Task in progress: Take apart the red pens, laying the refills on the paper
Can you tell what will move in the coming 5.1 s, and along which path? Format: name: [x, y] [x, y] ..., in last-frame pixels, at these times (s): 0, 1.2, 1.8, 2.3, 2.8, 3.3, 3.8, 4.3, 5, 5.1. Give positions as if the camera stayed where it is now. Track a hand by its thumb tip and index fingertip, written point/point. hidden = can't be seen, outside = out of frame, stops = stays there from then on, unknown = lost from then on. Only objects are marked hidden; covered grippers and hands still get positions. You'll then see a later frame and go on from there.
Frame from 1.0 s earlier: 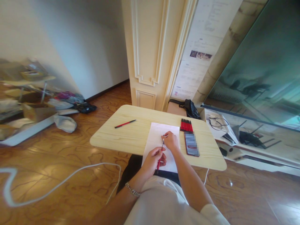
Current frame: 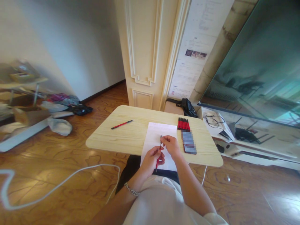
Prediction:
red pen barrel: [157, 161] [156, 161] [158, 162] [158, 161] [159, 160] [159, 156] stops
thin pen refill: [160, 144] [159, 142] [163, 140] [168, 138] stops
left hand: [162, 150]/[163, 149] [161, 150]/[162, 149] [163, 151]/[164, 149] [162, 151]/[164, 148] [162, 149]/[163, 152] [161, 149]/[164, 153] [161, 149]/[163, 152] [162, 151]/[163, 156] stops
right hand: [162, 138]/[161, 140] [165, 136]/[165, 138] [164, 138]/[162, 141] [167, 136]/[168, 136] [165, 136]/[165, 139] [161, 145]/[160, 147] [162, 145]/[159, 146] [164, 143]/[162, 142] [170, 138]/[169, 139] [170, 138]/[169, 138]

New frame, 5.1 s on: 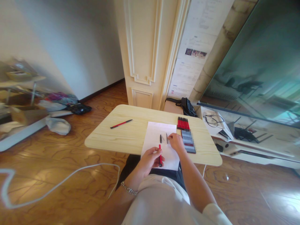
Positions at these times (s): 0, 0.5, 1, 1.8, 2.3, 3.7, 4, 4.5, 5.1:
red pen barrel: [160, 156] [161, 155] [161, 148] [173, 138] [172, 138] [172, 138] [171, 138] [172, 137] [160, 143]
left hand: [162, 150]/[161, 154] [162, 149]/[162, 151] [162, 146]/[161, 146] [155, 148]/[156, 145] [155, 149]/[156, 147] [156, 146]/[158, 146] [158, 149]/[160, 148] [159, 149]/[161, 148] [163, 148]/[164, 140]
right hand: [169, 137]/[169, 138] [173, 135]/[171, 135] [162, 149]/[163, 147] [173, 139]/[173, 139] [172, 139]/[172, 140] [174, 136]/[173, 136] [171, 135]/[173, 136] [171, 135]/[173, 136] [162, 144]/[161, 143]

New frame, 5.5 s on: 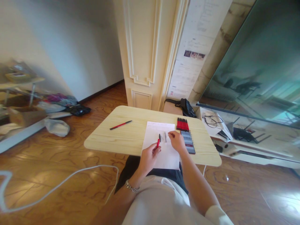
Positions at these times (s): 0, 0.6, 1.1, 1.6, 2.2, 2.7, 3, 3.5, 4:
right hand: [169, 135]/[167, 135] [169, 136]/[169, 137] [165, 137]/[163, 136] [162, 141]/[161, 140] [166, 135]/[165, 136] [164, 136]/[165, 135] [166, 135]/[166, 135] [169, 130]/[168, 130] [163, 137]/[162, 137]

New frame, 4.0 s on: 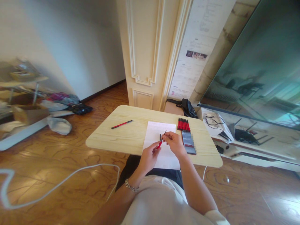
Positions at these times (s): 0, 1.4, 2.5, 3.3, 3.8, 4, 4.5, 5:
black pen grip section: [161, 137] [161, 137] [161, 137] [161, 137] [161, 137] [161, 137] [160, 137] [168, 128]
right hand: [164, 136]/[163, 137] [166, 137]/[166, 137] [167, 131]/[166, 131] [165, 132]/[164, 132] [161, 138]/[161, 139] [162, 138]/[161, 137] [162, 136]/[164, 138] [169, 126]/[169, 125]

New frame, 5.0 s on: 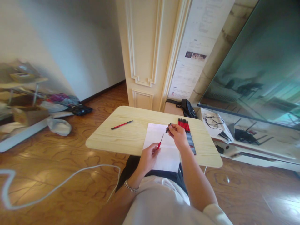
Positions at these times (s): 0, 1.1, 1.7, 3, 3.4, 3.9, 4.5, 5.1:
red pen barrel: [158, 147] [158, 147] [158, 153] stops
black pen grip section: [168, 129] [161, 137] [161, 138] [162, 141] stops
left hand: [160, 150]/[161, 145] [161, 149]/[161, 144] [162, 150]/[161, 149] stops
right hand: [169, 126]/[168, 126] [162, 136]/[162, 135] [161, 137]/[163, 139] [164, 137]/[162, 136] [163, 137]/[162, 137] [162, 139]/[162, 141] [163, 138]/[160, 139] [162, 137]/[160, 137]

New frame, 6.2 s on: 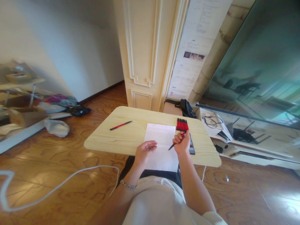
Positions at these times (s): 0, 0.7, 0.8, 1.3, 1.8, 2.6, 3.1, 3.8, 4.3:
black pen grip section: [172, 146] [172, 146] [172, 145] [174, 144] [172, 133] [168, 136] [168, 137] [171, 134] [170, 139]
left hand: [157, 148]/[155, 142] [156, 148]/[156, 143] [156, 147]/[156, 143] [157, 143]/[160, 141] [162, 145]/[165, 144] stops
right hand: [188, 129]/[182, 134] [187, 130]/[183, 133] [188, 130]/[183, 133] [188, 127]/[183, 129] [187, 128]/[179, 131] [169, 136]/[169, 137] [169, 137]/[169, 137] [173, 132]/[174, 133] [184, 128]/[177, 132]

